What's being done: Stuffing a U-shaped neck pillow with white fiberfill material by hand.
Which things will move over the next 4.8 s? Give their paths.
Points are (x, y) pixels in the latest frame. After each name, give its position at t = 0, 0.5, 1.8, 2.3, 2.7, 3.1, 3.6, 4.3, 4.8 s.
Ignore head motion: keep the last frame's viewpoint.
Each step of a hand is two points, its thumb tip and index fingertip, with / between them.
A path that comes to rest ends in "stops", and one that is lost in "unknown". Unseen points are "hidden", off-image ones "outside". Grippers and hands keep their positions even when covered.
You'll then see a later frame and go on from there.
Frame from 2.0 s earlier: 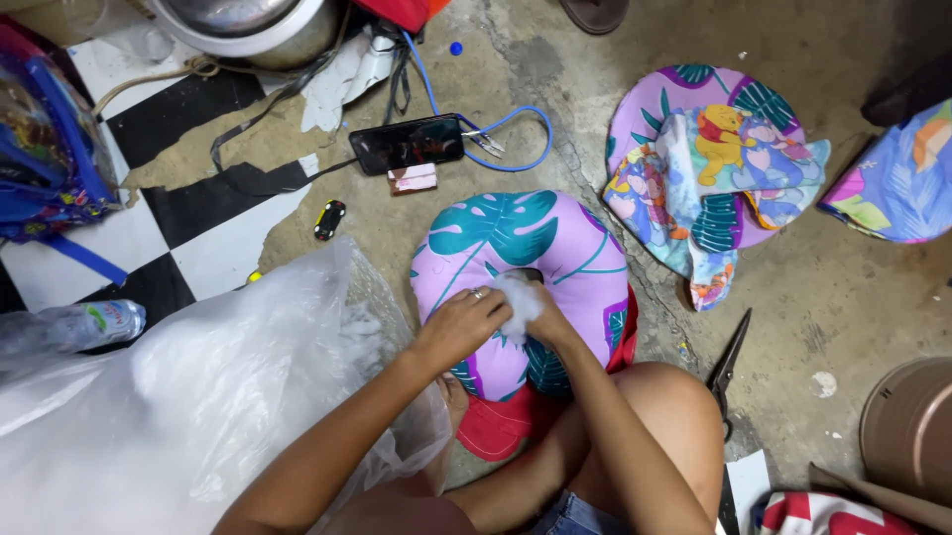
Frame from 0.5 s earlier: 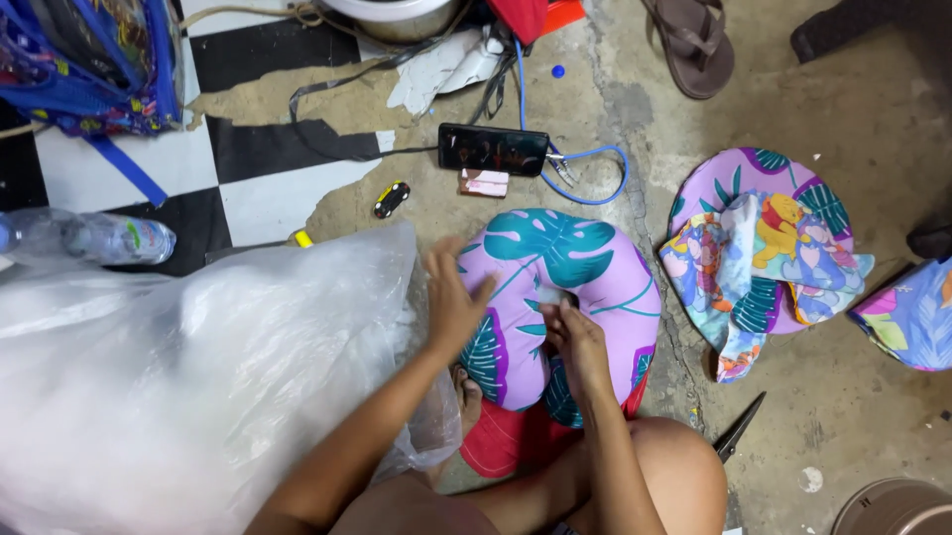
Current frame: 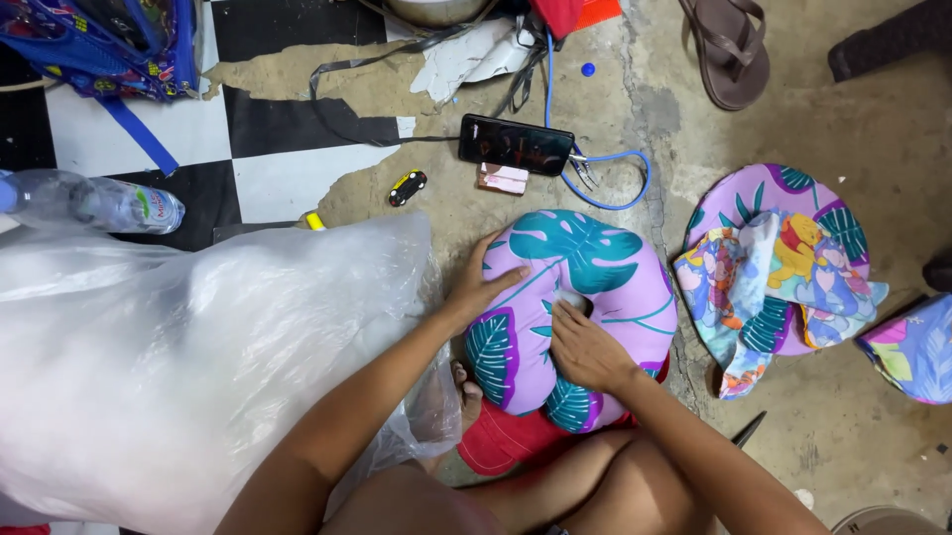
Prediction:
purple leaf-print U-shaped neck pillow: (571, 291) (576, 283) (587, 292) (580, 299) (597, 299) (583, 297) (586, 296) (578, 288) (579, 283)
left hand: (534, 268)/(506, 231) (542, 289)/(498, 236) (556, 281)/(535, 237) (559, 271)/(527, 237) (580, 289)/(551, 256) (556, 273)/(526, 248) (559, 318)/(570, 279) (560, 335)/(564, 288) (549, 304)/(551, 258)
right hand: (550, 342)/(539, 326) (530, 293)/(527, 279) (575, 346)/(561, 339) (525, 308)/(528, 319) (573, 291)/(548, 277) (549, 304)/(545, 310) (566, 286)/(536, 291) (569, 305)/(553, 302) (565, 306)/(569, 262)

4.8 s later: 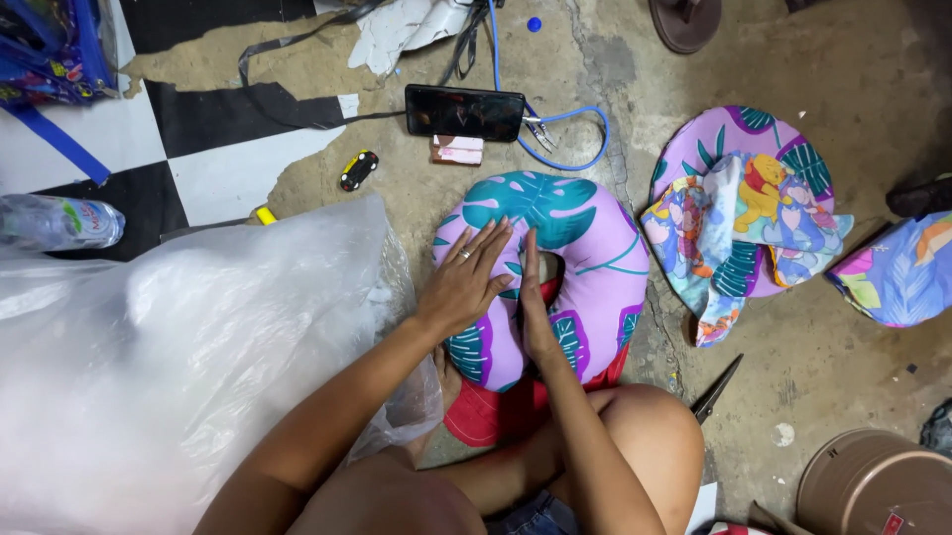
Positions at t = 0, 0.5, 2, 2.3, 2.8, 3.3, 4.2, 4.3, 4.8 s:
purple leaf-print U-shaped neck pillow: (544, 251) (560, 252) (561, 251) (567, 255) (566, 257) (567, 244) (570, 240) (567, 237) (574, 243)
left hand: (515, 276)/(513, 228) (512, 285)/(520, 240) (526, 271)/(530, 270) (529, 272)/(531, 273) (537, 271)/(534, 275) (538, 271)/(542, 271) (551, 293)/(565, 282) (536, 349)/(540, 335) (505, 312)/(472, 288)
right hand: (532, 277)/(534, 232) (515, 256)/(543, 216) (520, 299)/(518, 291) (533, 329)/(542, 323) (545, 318)/(546, 313) (496, 327)/(538, 295) (617, 322)/(667, 312) (591, 315)/(654, 304) (585, 345)/(634, 356)

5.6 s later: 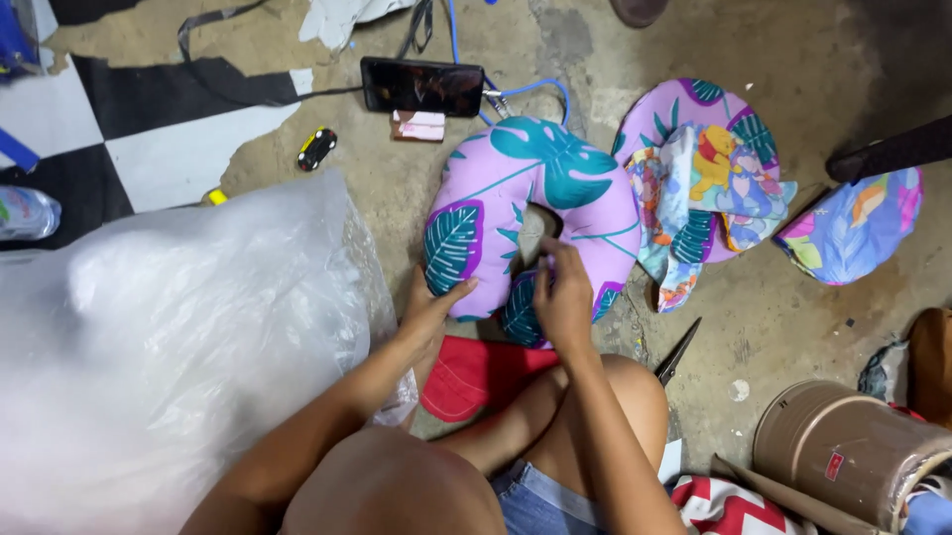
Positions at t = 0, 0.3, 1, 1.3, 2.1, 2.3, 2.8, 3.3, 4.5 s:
purple leaf-print U-shaped neck pillow: (537, 208) (533, 209) (535, 222) (547, 240) (552, 234) stops
left hand: (487, 279)/(441, 255) (481, 269)/(446, 248) (491, 267)/(460, 242) (502, 270)/(475, 249) (500, 261)/(459, 229) (484, 204)/(462, 192) (526, 231)/(492, 189) (501, 211)/(491, 201) (519, 228)/(488, 196)
right hand: (537, 267)/(536, 248) (498, 252)/(502, 251) (485, 302)/(484, 293) (490, 303)/(482, 288) (521, 228)/(512, 229) (527, 228)/(521, 232) (552, 213)/(508, 212) (526, 229)/(511, 230) (544, 224)/(528, 231)

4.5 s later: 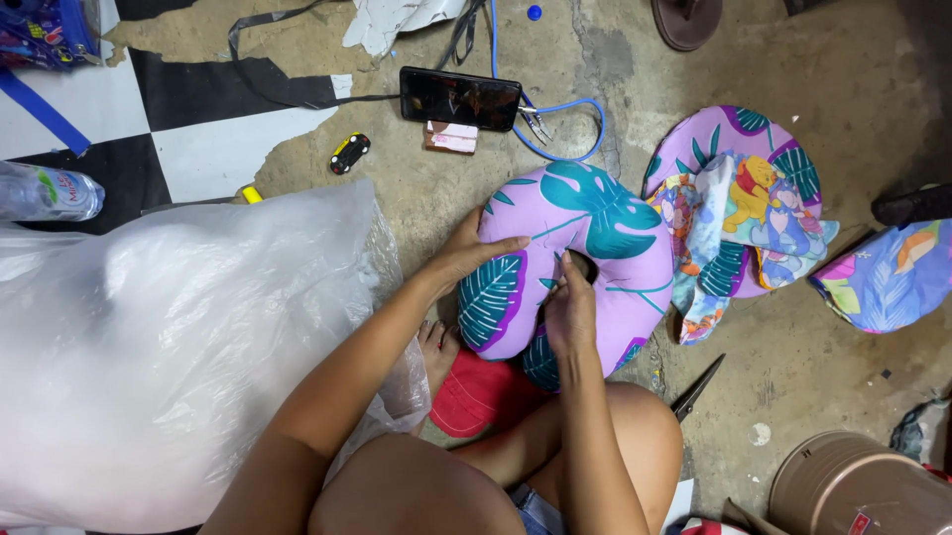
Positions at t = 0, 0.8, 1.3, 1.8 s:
left hand: (542, 245)/(513, 209) (539, 233)/(508, 200) (551, 262)/(566, 226) (556, 260)/(567, 223)
right hand: (568, 242)/(550, 247) (528, 234)/(535, 239) (554, 237)/(546, 246) (563, 236)/(543, 248)

